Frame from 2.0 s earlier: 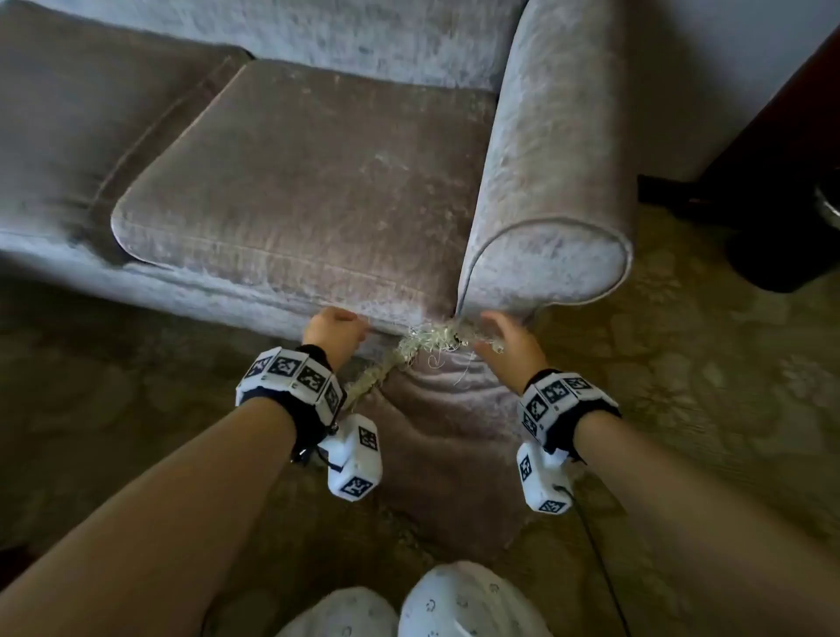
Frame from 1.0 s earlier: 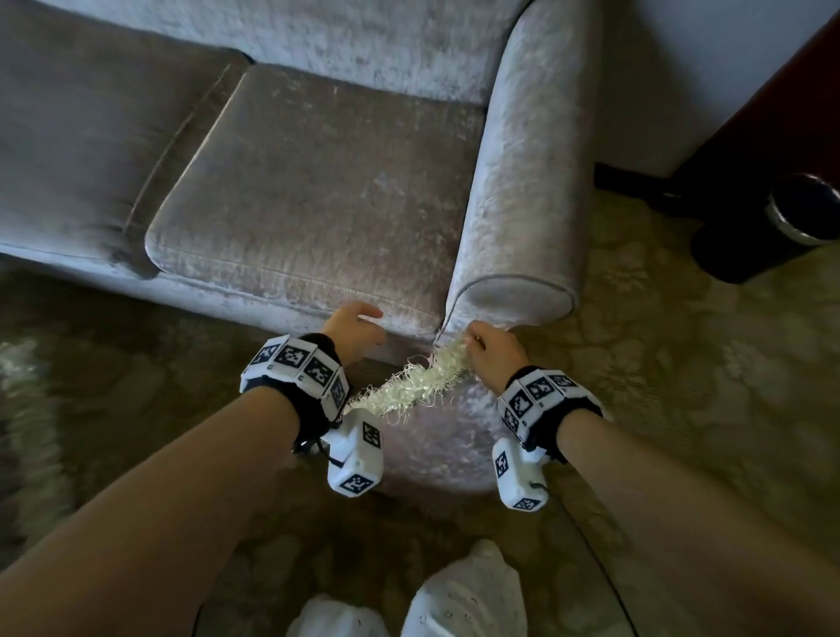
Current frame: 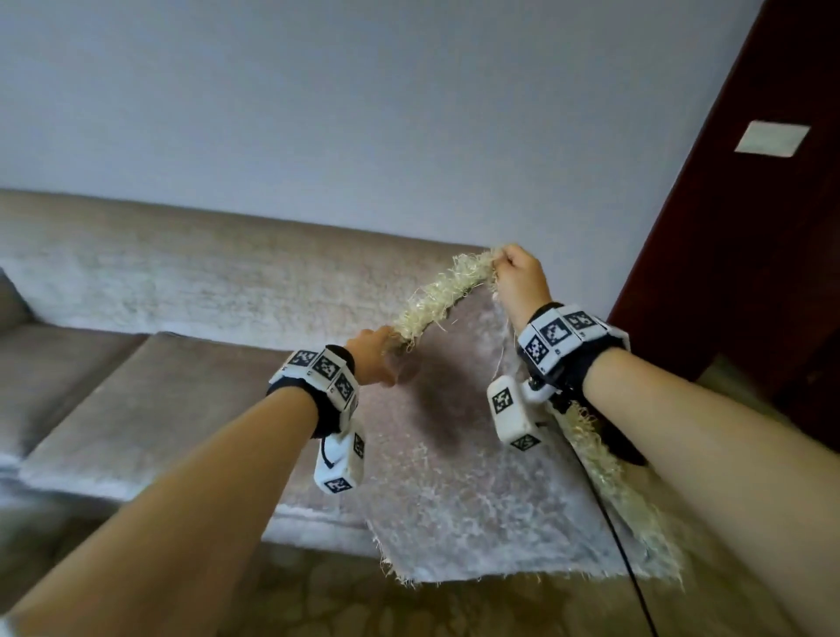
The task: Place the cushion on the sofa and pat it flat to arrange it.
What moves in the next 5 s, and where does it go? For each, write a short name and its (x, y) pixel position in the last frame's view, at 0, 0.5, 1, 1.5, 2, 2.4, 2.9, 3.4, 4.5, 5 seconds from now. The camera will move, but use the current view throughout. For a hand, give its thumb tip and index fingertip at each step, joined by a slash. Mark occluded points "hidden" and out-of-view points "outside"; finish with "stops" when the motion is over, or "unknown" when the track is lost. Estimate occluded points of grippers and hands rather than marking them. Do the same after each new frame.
taupe velvet cushion with cream fringe: (479, 447) (478, 363) (413, 269) (379, 266) (396, 283) (398, 280) (392, 286) (387, 295) (385, 287) (384, 308)
left hand: (394, 379)/(395, 337) (385, 313)/(376, 312) (363, 242)/(372, 235) (367, 248)/(371, 248) (384, 272)/(389, 272) (385, 273)/(376, 255) (364, 267)/(351, 274) (361, 269)/(349, 266) (381, 294)/(379, 278) (375, 302)/(370, 292)
right hand: (500, 253)/(492, 270) (538, 195)/(528, 198) (506, 215)/(494, 215) (470, 251)/(464, 252) (461, 274)/(462, 281) (465, 265)/(465, 279) (448, 286)/(448, 301) (450, 291)/(453, 302) (402, 287)/(411, 272) (398, 305)/(408, 301)

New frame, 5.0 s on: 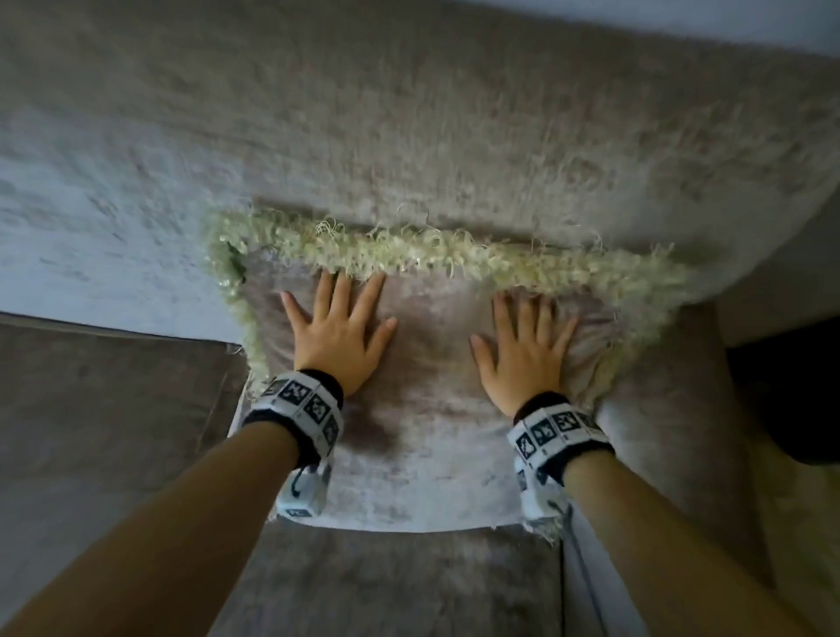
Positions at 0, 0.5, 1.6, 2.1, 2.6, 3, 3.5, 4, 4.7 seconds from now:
taupe velvet cushion with cream fringe: (430, 387) (430, 375) (433, 359) (437, 361) (436, 360) (427, 356) (434, 364) (434, 372) (430, 398)
left hand: (396, 306)/(378, 255) (411, 339)/(407, 281) (366, 357)/(336, 303) (394, 368)/(366, 319) (418, 398)/(409, 347) (360, 371)/(329, 321) (390, 311)/(363, 258) (265, 259)/(247, 260) (242, 256)/(214, 238)
right hand: (474, 324)/(502, 280) (456, 351)/(476, 293) (488, 345)/(514, 280) (458, 403)/(473, 339) (450, 444)/(430, 398) (465, 399)/(475, 339) (466, 334)/(486, 280) (584, 298)/(643, 287) (623, 286)/(675, 254)

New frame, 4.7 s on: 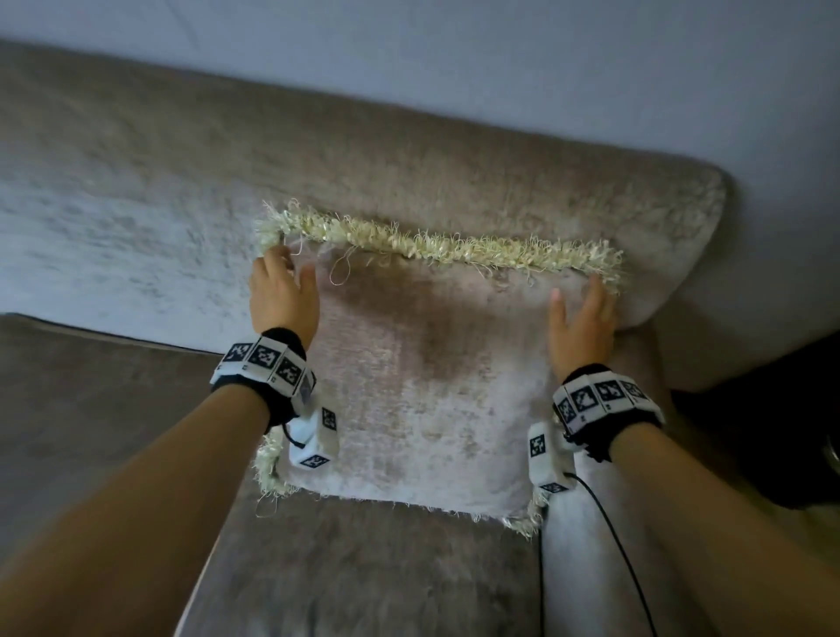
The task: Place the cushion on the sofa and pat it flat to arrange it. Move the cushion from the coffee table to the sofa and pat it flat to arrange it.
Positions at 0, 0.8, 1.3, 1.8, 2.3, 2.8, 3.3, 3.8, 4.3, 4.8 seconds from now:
taupe velvet cushion with cream fringe: (427, 374) (333, 362) stops
right hand: (556, 290)/(591, 273) outside/(100, 235) unknown

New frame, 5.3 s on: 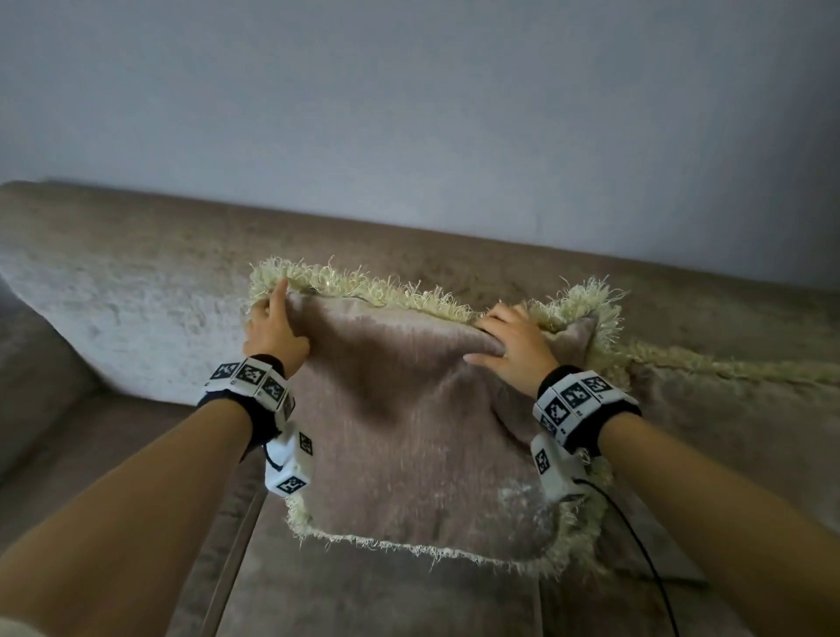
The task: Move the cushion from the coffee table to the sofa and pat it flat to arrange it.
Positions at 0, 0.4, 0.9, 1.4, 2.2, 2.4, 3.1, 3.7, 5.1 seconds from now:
taupe velvet cushion with cream fringe: (427, 420) (422, 430) (416, 414) (424, 414) (421, 414) (421, 410) (419, 410) (415, 405) (418, 419)
left hand: (296, 342)/(284, 282) (324, 367)/(296, 352) (402, 363)/(398, 333) (406, 398)/(404, 366) (393, 406)/(385, 375) (390, 403)/(381, 375) (363, 393)/(332, 375) (388, 369)/(376, 340) (393, 432)/(382, 406)
right hand: (461, 350)/(473, 336) (511, 384)/(547, 370) (422, 383)/(430, 345) (424, 405)/(431, 372) (456, 416)/(479, 388) (465, 416)/(484, 391) (455, 420)/(482, 400) (421, 370)/(436, 340) (421, 442)/(432, 412)

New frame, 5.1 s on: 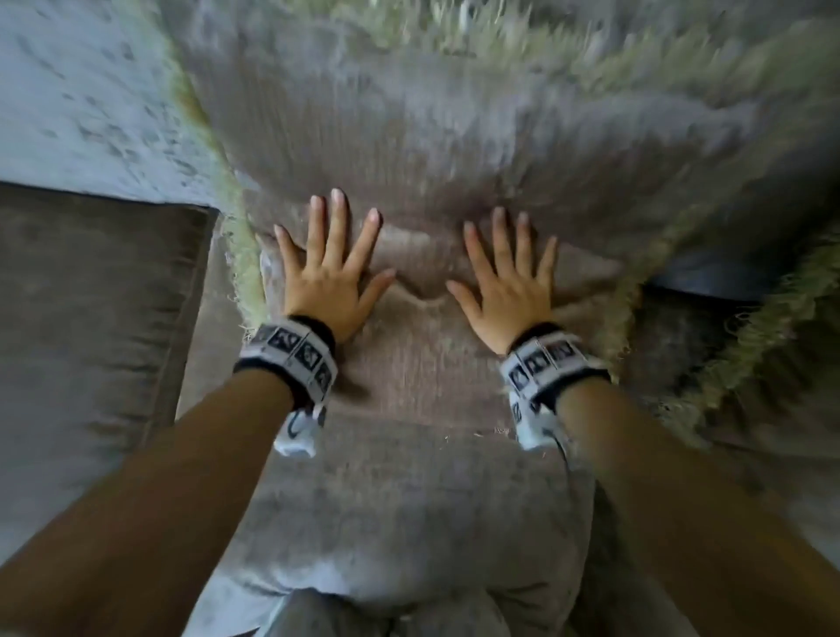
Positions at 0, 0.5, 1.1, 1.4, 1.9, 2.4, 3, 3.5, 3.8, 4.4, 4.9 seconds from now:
taupe velvet cushion with cream fringe: (440, 223) (449, 222) (432, 256) (423, 234) (418, 241) (425, 254) (435, 187) (445, 169) (435, 179) (433, 190) (422, 199)
left hand: (392, 253)/(367, 198) (283, 155)/(227, 171) (229, 160)/(170, 140) (313, 119)/(235, 42) (347, 155)/(314, 75) (349, 134)/(301, 63) outside (288, 67)/outside (287, 65)/outside (369, 90)/outside (320, 216)/(284, 140)
right hand: (450, 273)/(474, 213) (568, 220)/(647, 220) (625, 209)/(672, 207) (465, 143)/(531, 42) (512, 156)/(572, 90) (550, 147)/(588, 109) (723, 63)/(718, 72) (745, 49)/outside (787, 27)/outside (505, 115)/(561, 28) (510, 263)/(579, 174)

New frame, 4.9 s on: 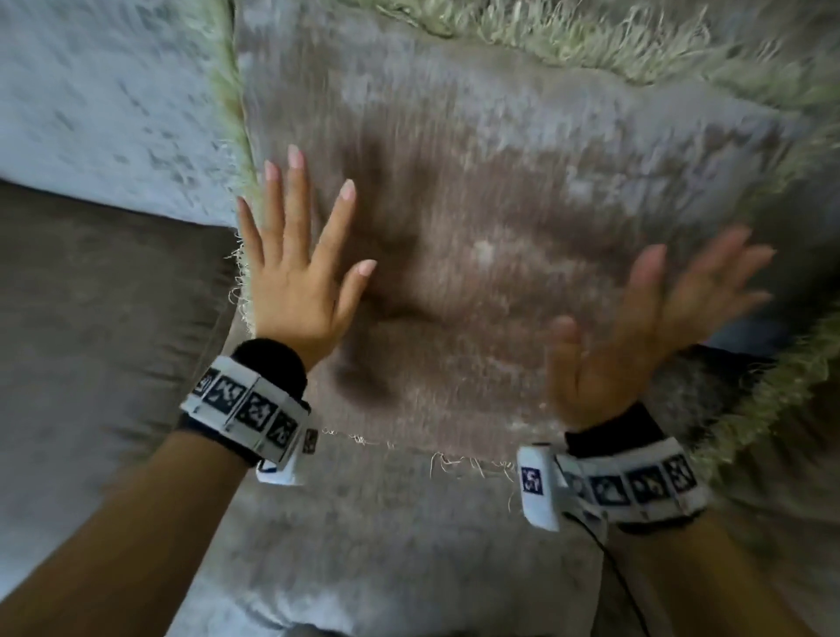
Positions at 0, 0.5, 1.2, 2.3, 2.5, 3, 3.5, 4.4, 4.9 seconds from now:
taupe velvet cushion with cream fringe: (466, 243) (463, 258) (480, 232) (471, 271) (461, 275) (475, 264) (472, 308) hidden hidden
left hand: (370, 250)/(346, 183) (403, 273)/(371, 215) (453, 128)/(423, 38) (268, 140)/(271, 203) (274, 159)/(266, 180) (394, 126)/(342, 46) (406, 117)/(389, 36) unknown
right hand: (543, 305)/(612, 234) (520, 283)/(561, 238) (585, 169)/(649, 91) (713, 273)/(686, 288) (677, 268)/(645, 289) (672, 168)/(739, 146) (627, 160)/(647, 125) unknown

